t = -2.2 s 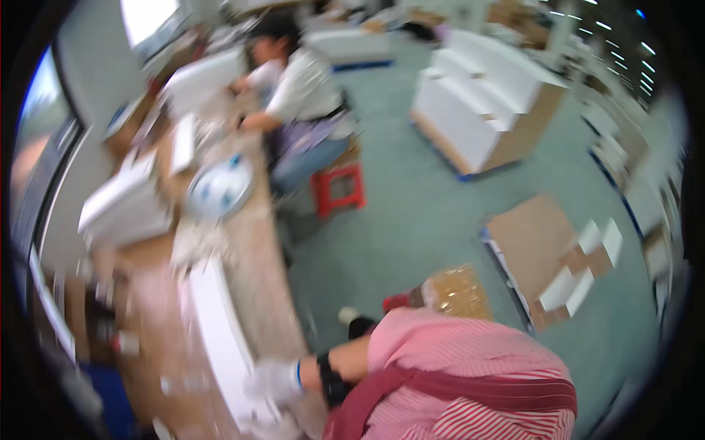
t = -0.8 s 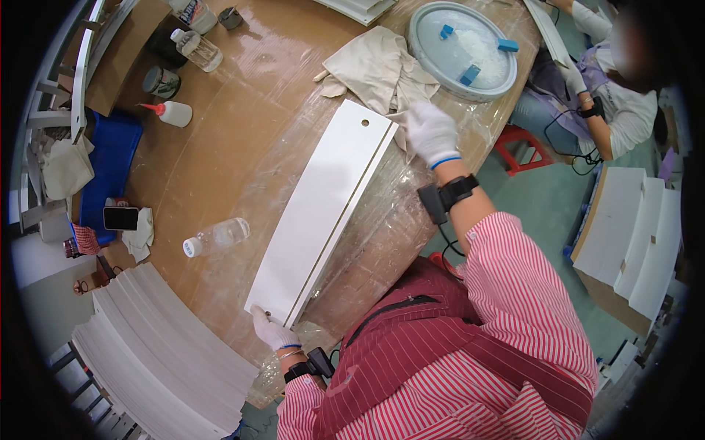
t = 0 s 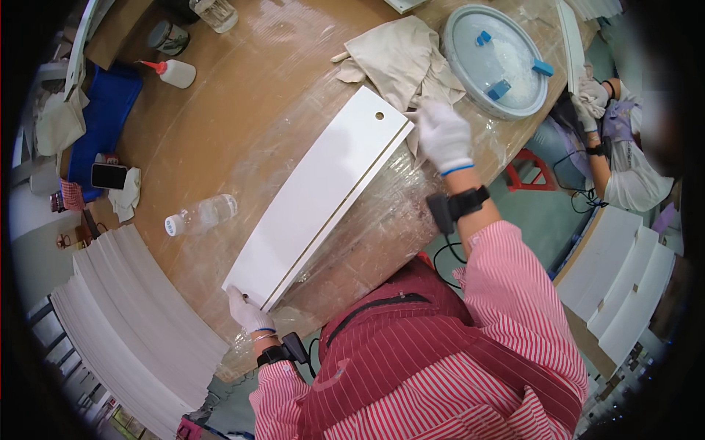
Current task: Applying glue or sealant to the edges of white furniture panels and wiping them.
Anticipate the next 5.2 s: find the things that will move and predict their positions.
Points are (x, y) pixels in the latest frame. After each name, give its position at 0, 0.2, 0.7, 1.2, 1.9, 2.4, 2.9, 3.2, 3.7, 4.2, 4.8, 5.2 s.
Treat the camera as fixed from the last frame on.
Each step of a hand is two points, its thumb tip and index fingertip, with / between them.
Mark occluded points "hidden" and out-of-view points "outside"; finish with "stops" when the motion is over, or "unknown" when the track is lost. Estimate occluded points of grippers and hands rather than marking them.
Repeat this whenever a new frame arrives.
thin metal scraper blade: (410, 113) (411, 113) (413, 111) (416, 109) hidden hidden (442, 101) (455, 113) stops
blue sponge block: (499, 89) (499, 89) (499, 89) (499, 89) (499, 89) (499, 89) (499, 89) (499, 89) (504, 87) (508, 58) (384, 59) (339, 80)
left hand: (228, 287)/(239, 278) (228, 286)/(238, 278) (229, 286)/(241, 279) (230, 285)/(244, 280) (239, 277)/(250, 272) (238, 275)/(248, 268) (230, 293)/(241, 285) (266, 273)/(234, 276) (333, 206)/(290, 159) (333, 205)/(292, 165) (350, 198)/(302, 162) (355, 192)/(303, 163)
right hand: (414, 113)/(412, 105) (371, 180)/(362, 174) (392, 141)/(390, 138) (423, 106)/(422, 102) (344, 171)/(346, 170) (290, 272)/(287, 269) (448, 100)/(450, 94) (483, 111)/(490, 98) (490, 97)/(505, 79) (501, 64)/(509, 49) (390, 76)/(387, 48) (348, 93)/(338, 70)

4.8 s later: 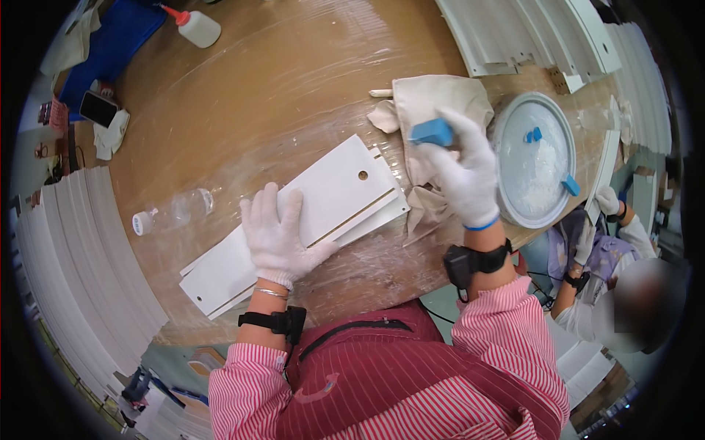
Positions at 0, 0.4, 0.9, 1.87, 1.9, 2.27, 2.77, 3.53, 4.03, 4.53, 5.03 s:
white grooved furniture panel: (293, 223) (295, 224) (293, 224) (294, 222) (293, 223) (291, 224) (288, 223) (295, 219) (296, 221) (281, 231) (279, 235)
blue sponge block: (432, 132) (371, 124) (366, 128) (418, 194) (423, 193) (365, 239) (352, 254) (419, 199) (448, 195) (386, 238) (263, 296)
left hand: (331, 244)/(296, 194) (338, 243)/(296, 196) (337, 243)/(295, 193) (333, 239)/(295, 192) (333, 239)/(294, 192) (335, 238)/(295, 192) (284, 228)/(262, 199) (233, 249)/(210, 236) (231, 248)/(210, 235) (205, 283)/(189, 272) (212, 301)/(196, 295)
right hand: (427, 147)/(439, 114) (374, 137)/(374, 109) (372, 134)/(370, 108) (411, 201)/(429, 181) (413, 199)/(432, 180) (368, 236)/(378, 222) (355, 247)/(365, 236) (414, 195)/(426, 184) (439, 188)/(456, 179) (385, 233)/(406, 220) (282, 286)/(270, 282)

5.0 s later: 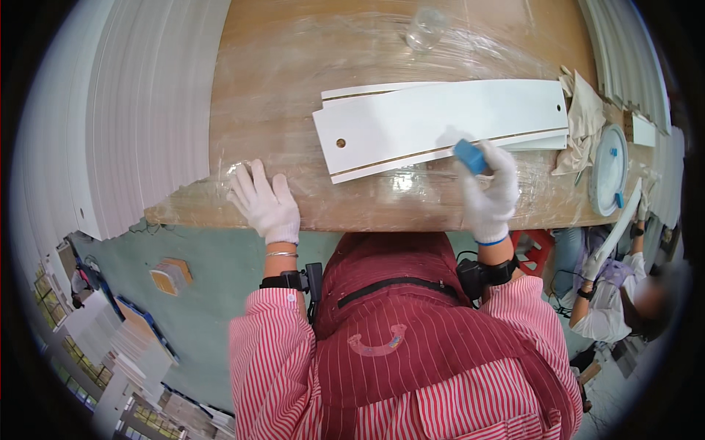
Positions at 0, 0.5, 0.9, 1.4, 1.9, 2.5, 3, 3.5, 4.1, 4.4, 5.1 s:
white grooved furniture panel: (452, 120) (452, 120) (452, 120) (452, 120) (452, 120) (452, 120) (452, 120) (452, 120) (474, 111) (451, 117) (487, 104)
blue sponge block: (470, 156) (369, 187) (354, 197) (380, 183) (392, 183) (370, 180) (314, 148) (372, 90) (591, 136) (579, 153) (577, 142)
right hand: (464, 165)/(485, 145) (377, 195)/(370, 176) (370, 200)/(356, 182) (383, 191)/(376, 172) (391, 192)/(386, 173) (385, 190)/(365, 169) (326, 148)/(307, 131) (380, 97)/(381, 79) (587, 135)/(594, 134) (579, 154)/(577, 149) (581, 146)/(578, 139)

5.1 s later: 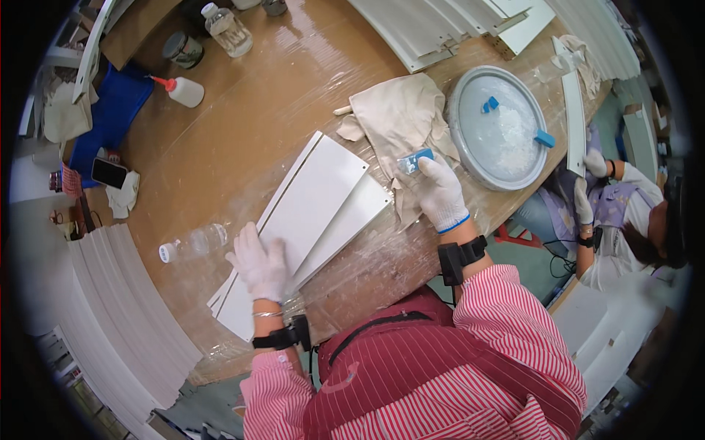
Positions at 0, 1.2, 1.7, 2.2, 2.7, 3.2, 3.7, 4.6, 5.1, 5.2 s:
white grooved furniture panel: (297, 225) (304, 237) (296, 253) (291, 252) (291, 238) stops
blue sponge block: (415, 162) (349, 113) (469, 133) (326, 135) (252, 231) (235, 277) (228, 289) (224, 298) (209, 278) (212, 284)
left hand: (273, 241)/(248, 226) (292, 250)/(260, 235) (363, 177)/(340, 173) (327, 210)/(290, 198) (245, 343)/(241, 348) (249, 308)/(234, 308) stops
right hand: (423, 162)/(416, 155) (347, 124)/(350, 103) (465, 139)/(466, 122) (325, 140)/(314, 128) (252, 241)/(242, 223) (244, 279)/(224, 273) (237, 287)/(217, 290) (232, 294)/(213, 299) (217, 284)/(200, 275) (218, 288)/(202, 280)

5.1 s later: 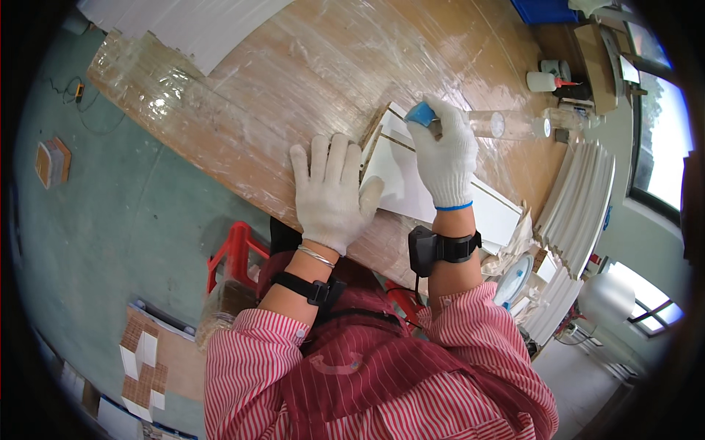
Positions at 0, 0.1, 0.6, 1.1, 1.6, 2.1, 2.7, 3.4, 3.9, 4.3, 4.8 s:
blue sponge block: (420, 114) (409, 117) (424, 138) (475, 171) (535, 215) (521, 252) (482, 248) (392, 228) (380, 223) (406, 204) (379, 214)
left hand: (375, 180)/(354, 151) (376, 179)/(354, 149) (369, 180)/(348, 149) (350, 178)/(328, 144) (320, 170)/(307, 137) (319, 166)/(304, 129) (358, 129)/(361, 110) (388, 150)/(393, 134) (392, 154)/(396, 139) (391, 152)/(394, 138) (395, 152)/(402, 141)
right hand: (409, 126)/(420, 98) (405, 129)/(415, 101) (413, 151)/(424, 130) (448, 176)/(456, 162) (523, 214)/(531, 211) (505, 248)/(512, 249) (454, 240)/(473, 244) (357, 235)/(382, 216) (365, 230)/(381, 208) (382, 211)/(402, 190) (385, 222)/(386, 199)

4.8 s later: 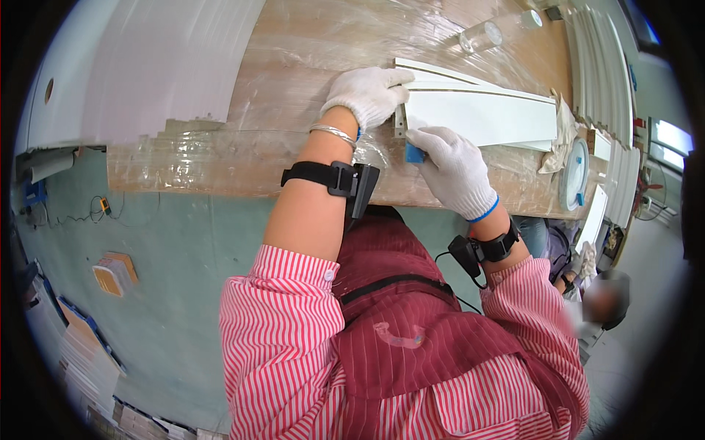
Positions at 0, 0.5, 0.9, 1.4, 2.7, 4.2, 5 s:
white grooved furniture panel: (485, 117) (488, 116) (486, 115) (486, 117) (485, 119) (476, 120) (449, 126)
blue sponge block: (415, 152) (428, 142) (427, 157) (424, 170) (568, 197) stops
beige wiping cloth: (561, 137) (561, 137) (561, 137) (561, 137) (561, 137) (522, 121) (195, 262)
left hand: (404, 92)/(406, 80) (408, 93)/(409, 78) (409, 93)/(412, 78) (408, 93)/(409, 77) (461, 150)/(473, 93) (554, 154)/(555, 115) (167, 259)/(170, 240)
right hand: (428, 159)/(417, 137) (433, 150)/(428, 126) (432, 167)/(425, 143) (429, 177)/(423, 152) (559, 174)/(569, 169) (578, 128)/(566, 105) (521, 102)/(519, 91)

